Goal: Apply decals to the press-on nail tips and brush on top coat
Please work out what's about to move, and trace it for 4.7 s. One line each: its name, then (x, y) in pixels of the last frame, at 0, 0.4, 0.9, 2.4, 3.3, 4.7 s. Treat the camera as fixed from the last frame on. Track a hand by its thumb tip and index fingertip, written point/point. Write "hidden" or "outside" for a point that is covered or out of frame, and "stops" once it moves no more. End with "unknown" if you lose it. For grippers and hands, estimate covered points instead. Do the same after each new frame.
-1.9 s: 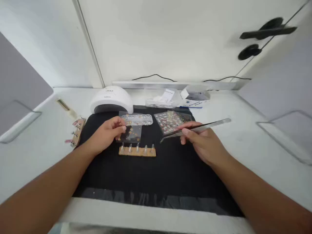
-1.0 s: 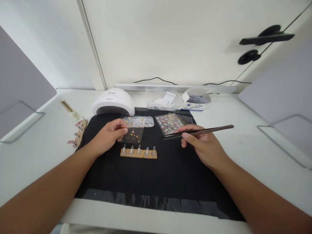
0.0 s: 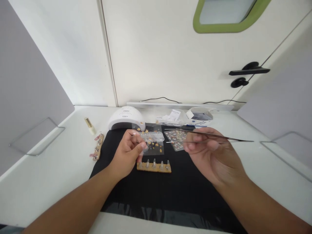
clear sheet of yellow decals: (149, 139) (157, 147) (160, 147) (168, 158) (166, 160) (166, 160)
curved metal tweezers: (207, 136) (198, 147) (215, 159) (202, 169) (198, 166) (195, 165)
left hand: (148, 140)/(137, 138) (151, 148)/(141, 129) (152, 152)/(146, 137) (158, 165)/(160, 150) (158, 164)/(163, 159) (160, 167)/(165, 164)
right hand: (209, 141)/(200, 132) (212, 140)/(195, 143) (223, 166)/(200, 152) (212, 180)/(190, 160) (211, 174)/(188, 161) (208, 168)/(187, 163)

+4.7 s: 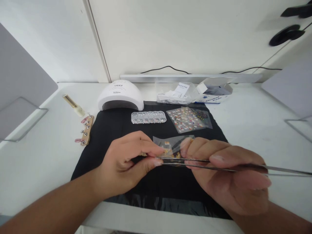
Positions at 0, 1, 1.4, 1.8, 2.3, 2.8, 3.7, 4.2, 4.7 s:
right hand: (266, 177)/(214, 164) (268, 177)/(217, 163) (269, 177)/(217, 164) (271, 176)/(217, 165) (269, 174)/(218, 164) (263, 173)/(215, 167) (263, 171)/(216, 165) (262, 175)/(213, 163) (269, 175)/(215, 158)

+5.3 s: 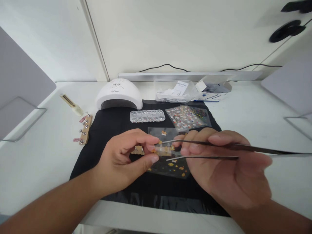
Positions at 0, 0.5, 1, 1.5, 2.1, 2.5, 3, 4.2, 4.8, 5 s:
clear sheet of yellow decals: (170, 154) (169, 154) (169, 146) (169, 143) (171, 150) (170, 148) (170, 147) (170, 150) (172, 151) (176, 156)
curved metal tweezers: (233, 151) (230, 164) (226, 168) (221, 166) (225, 169) (219, 164) (216, 161) (219, 160) (221, 159) (224, 152)
left hand: (158, 156)/(164, 144) (159, 159)/(164, 133) (156, 152)/(167, 143) (156, 153)/(165, 148) (159, 157)/(171, 148) (160, 158)/(170, 153) (161, 160)/(171, 153) (159, 159)/(169, 152) (163, 162)/(173, 148) (168, 173)/(172, 131)
right hand: (274, 157)/(219, 140) (283, 189)/(215, 156) unknown

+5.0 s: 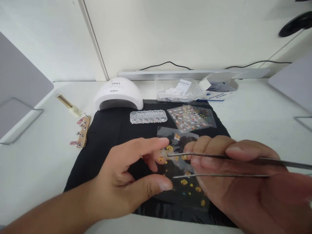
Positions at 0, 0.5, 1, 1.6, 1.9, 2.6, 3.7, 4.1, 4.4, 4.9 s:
clear sheet of yellow decals: (183, 168) (176, 164) (176, 156) (175, 156) (175, 155) (175, 158) (177, 163) (176, 164) stops
curved metal tweezers: (245, 167) (245, 186) hidden (245, 188) (244, 186) (242, 182) hidden hidden (243, 186) (241, 185)
left hand: (172, 185)/(178, 138) (162, 171)/(178, 152) (156, 166)/(174, 148) (162, 167)/(175, 160) (160, 166)/(176, 162) (161, 171)/(175, 170) (170, 177)/(170, 173) (171, 178)/(167, 176) (170, 178)/(162, 180) (170, 179)/(163, 184)

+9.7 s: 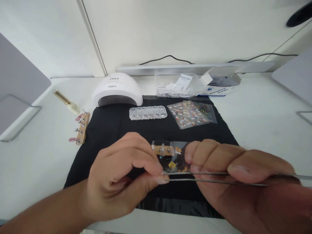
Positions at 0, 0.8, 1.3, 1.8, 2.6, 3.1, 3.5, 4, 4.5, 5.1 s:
clear sheet of yellow decals: (173, 159) (175, 161) (175, 168) (175, 160) (178, 159) (178, 163) (176, 158) (177, 157) (175, 159) (174, 159)
curved metal tweezers: (243, 179) (240, 167) (241, 166) (245, 176) (247, 175) (247, 167) (244, 166) (243, 184) (238, 179) (233, 177)
left hand: (170, 174)/(164, 178) (169, 171)/(163, 168) (166, 174)/(167, 166) (161, 164)/(168, 162) (164, 167)/(166, 166) (169, 173)/(170, 158) (161, 165)/(174, 161) (161, 162)/(167, 166) (163, 162)/(164, 166) (163, 167)/(164, 169)

